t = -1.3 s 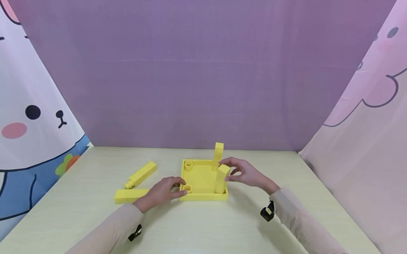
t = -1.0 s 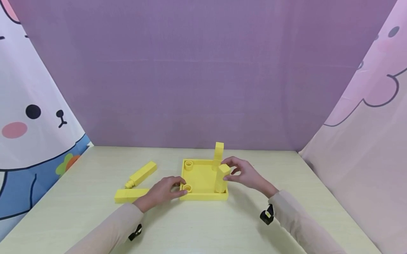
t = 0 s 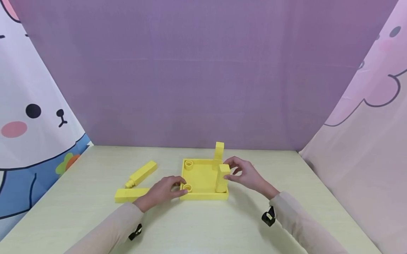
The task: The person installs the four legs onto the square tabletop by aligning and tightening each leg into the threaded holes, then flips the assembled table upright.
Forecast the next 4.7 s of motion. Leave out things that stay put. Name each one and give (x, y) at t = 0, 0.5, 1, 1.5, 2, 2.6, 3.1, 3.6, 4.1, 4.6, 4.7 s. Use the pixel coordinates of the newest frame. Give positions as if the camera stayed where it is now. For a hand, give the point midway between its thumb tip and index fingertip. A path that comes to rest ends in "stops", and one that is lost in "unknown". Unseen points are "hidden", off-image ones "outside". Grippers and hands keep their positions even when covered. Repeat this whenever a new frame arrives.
left hand: (185, 190) (185, 190) (185, 190) (185, 190) (185, 190) (185, 190) (184, 187) (175, 182) (159, 184) (141, 188) (138, 190)

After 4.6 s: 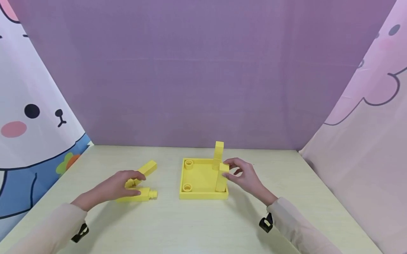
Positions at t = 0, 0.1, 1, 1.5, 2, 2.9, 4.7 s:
yellow square table leg: (134, 197) (134, 197) (134, 197) (134, 195) (135, 194) (139, 188) (157, 177)
left hand: (141, 188) (138, 190) (130, 195) (129, 196) (129, 194) (131, 186) (157, 168)

